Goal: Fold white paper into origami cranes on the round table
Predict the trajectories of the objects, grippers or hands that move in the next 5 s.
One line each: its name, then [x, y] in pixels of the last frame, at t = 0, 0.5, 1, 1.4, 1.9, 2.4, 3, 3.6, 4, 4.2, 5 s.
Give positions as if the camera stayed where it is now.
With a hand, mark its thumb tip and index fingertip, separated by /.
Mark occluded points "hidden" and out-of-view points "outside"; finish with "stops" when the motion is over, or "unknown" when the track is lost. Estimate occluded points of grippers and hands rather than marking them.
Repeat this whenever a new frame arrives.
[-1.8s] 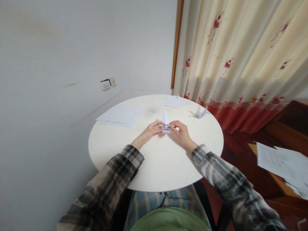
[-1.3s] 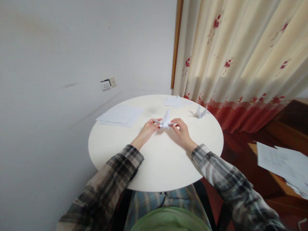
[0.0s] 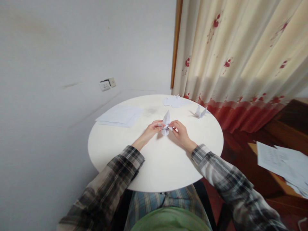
left hand: [164, 128]/[164, 127] [163, 125]/[161, 125] [163, 125]/[160, 125] [163, 125]/[161, 127] [163, 128]/[157, 128] stops

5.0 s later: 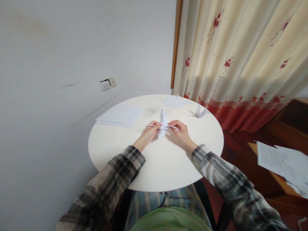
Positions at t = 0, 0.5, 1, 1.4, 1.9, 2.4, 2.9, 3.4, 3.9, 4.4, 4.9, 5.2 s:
white paper crane: [164, 126] [164, 126] [164, 126] [163, 126] [165, 126] [166, 128] [167, 130] [168, 130] stops
left hand: [162, 126]/[158, 127] [164, 127]/[158, 126] [163, 125]/[158, 126] [163, 126]/[158, 126] [162, 123]/[161, 123] [163, 125]/[161, 126] [166, 129]/[164, 128] [164, 126]/[166, 126] [164, 126]/[168, 123] [162, 128]/[166, 128] stops
right hand: [170, 128]/[170, 128] [170, 128]/[170, 128] [170, 128]/[170, 128] [170, 128]/[169, 128] [172, 126]/[171, 126] [170, 125]/[173, 120] [169, 126]/[168, 125] stops

